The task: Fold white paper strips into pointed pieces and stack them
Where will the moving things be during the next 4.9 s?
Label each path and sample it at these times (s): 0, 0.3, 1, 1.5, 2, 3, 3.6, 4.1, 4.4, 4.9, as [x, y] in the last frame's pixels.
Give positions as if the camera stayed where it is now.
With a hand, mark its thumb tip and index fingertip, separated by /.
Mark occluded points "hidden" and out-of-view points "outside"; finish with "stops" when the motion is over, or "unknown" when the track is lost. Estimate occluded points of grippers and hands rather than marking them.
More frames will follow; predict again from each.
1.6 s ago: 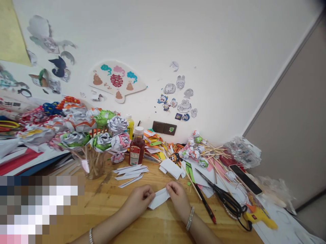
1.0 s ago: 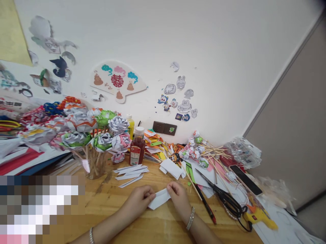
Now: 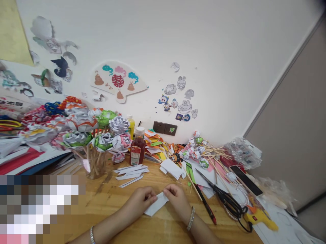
white folded paper strip: [157, 204] [157, 203] [162, 197] [162, 193] [159, 184] [157, 185] [158, 187] [157, 189] [157, 189] [161, 183]
left hand: [158, 197]/[156, 202] [158, 196]/[156, 202] [159, 192]/[154, 201] [157, 185]/[154, 198] [156, 185]/[154, 190] [151, 184]/[149, 189] [154, 186]/[155, 191] [154, 184]/[158, 189] [155, 184]/[158, 185] [157, 188]/[153, 188]
right hand: [163, 190]/[163, 195] [165, 190]/[164, 195] [170, 184]/[170, 191] [172, 182]/[172, 189] [173, 182]/[168, 178] [166, 192]/[165, 188] [167, 190]/[166, 188] [165, 193]/[164, 193] [166, 192]/[164, 194] [170, 187]/[169, 188]

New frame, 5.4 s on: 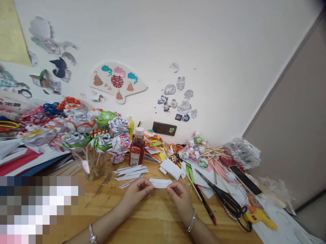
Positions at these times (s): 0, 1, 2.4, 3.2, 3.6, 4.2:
white folded paper strip: [160, 183] [160, 185] [159, 189] [158, 190] [159, 192] [160, 195]
left hand: [155, 186]/[151, 190] [157, 193]/[156, 188] [158, 193]/[155, 188] [157, 195]/[157, 190] [156, 196]/[158, 191] [156, 199]/[159, 194]

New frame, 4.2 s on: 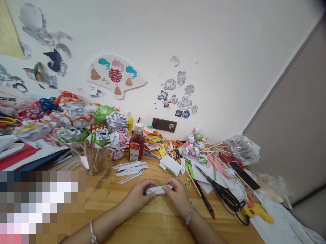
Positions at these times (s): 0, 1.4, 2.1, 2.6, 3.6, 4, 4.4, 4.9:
left hand: [156, 194]/[159, 189] [157, 193]/[157, 191] [159, 196]/[160, 196] [158, 193]/[159, 195] [155, 193]/[154, 197] [157, 192]/[155, 195] [158, 191]/[156, 193] [158, 189]/[155, 193]
right hand: [164, 187]/[165, 187] [165, 184]/[166, 185] [162, 190]/[162, 190] [160, 193]/[160, 187] [162, 191]/[163, 185] [163, 189]/[163, 183] [166, 183]/[166, 185] [167, 183]/[166, 184]

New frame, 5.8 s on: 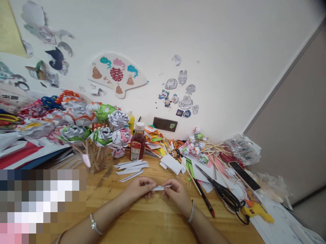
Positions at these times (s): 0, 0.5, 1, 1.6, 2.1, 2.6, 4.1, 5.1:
white folded paper strip: [159, 188] [158, 187] [158, 184] [159, 183] [159, 182] [159, 180] [158, 194] [161, 186]
left hand: [157, 184]/[157, 190] [158, 188]/[157, 187] [156, 186]/[155, 185] [156, 182]/[152, 187] [155, 180]/[153, 188] [154, 177]/[153, 187] [160, 195]/[156, 201] [158, 184]/[152, 191]
right hand: [164, 188]/[163, 187] [163, 189]/[163, 188] [163, 186]/[163, 187] [166, 183]/[166, 187] [168, 181]/[168, 187] [170, 179]/[169, 186] [160, 192]/[160, 199] [168, 184]/[170, 192]

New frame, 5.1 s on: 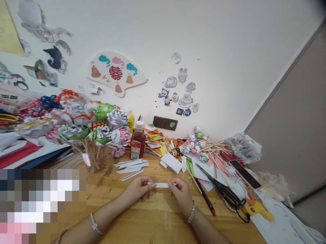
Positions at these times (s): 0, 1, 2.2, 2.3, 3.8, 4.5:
white folded paper strip: [161, 185] [164, 182] [158, 196] [158, 196] [144, 178] [151, 193]
white folded paper strip: [132, 176] [132, 176] [132, 176] [132, 176] hidden [147, 183]
left hand: [158, 183]/[153, 190] [156, 180]/[150, 189] [159, 198]/[157, 204] [160, 197]/[157, 203] [138, 176]/[142, 176] [141, 181]/[146, 180]
right hand: [168, 182]/[171, 191] [175, 176]/[175, 189] [160, 193]/[161, 202] [160, 192]/[160, 201] [163, 186]/[160, 189] [162, 189]/[162, 192]

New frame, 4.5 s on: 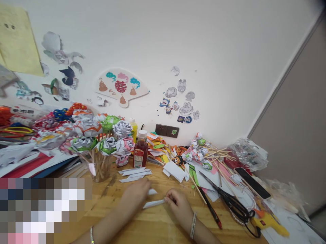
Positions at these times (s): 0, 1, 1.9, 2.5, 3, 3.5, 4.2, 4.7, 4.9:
white folded paper strip: [154, 203] [154, 204] [157, 196] [156, 196] [155, 197] [154, 200] stops
white folded paper strip: [150, 192] [139, 181] [144, 180] [142, 180] stops
left hand: [145, 190]/[150, 189] [130, 179]/[133, 179] [149, 179]/[151, 180] [149, 179]/[148, 183] [133, 174]/[131, 170] [127, 175]/[127, 175] [130, 176]/[131, 174] [135, 177]/[133, 178] unknown

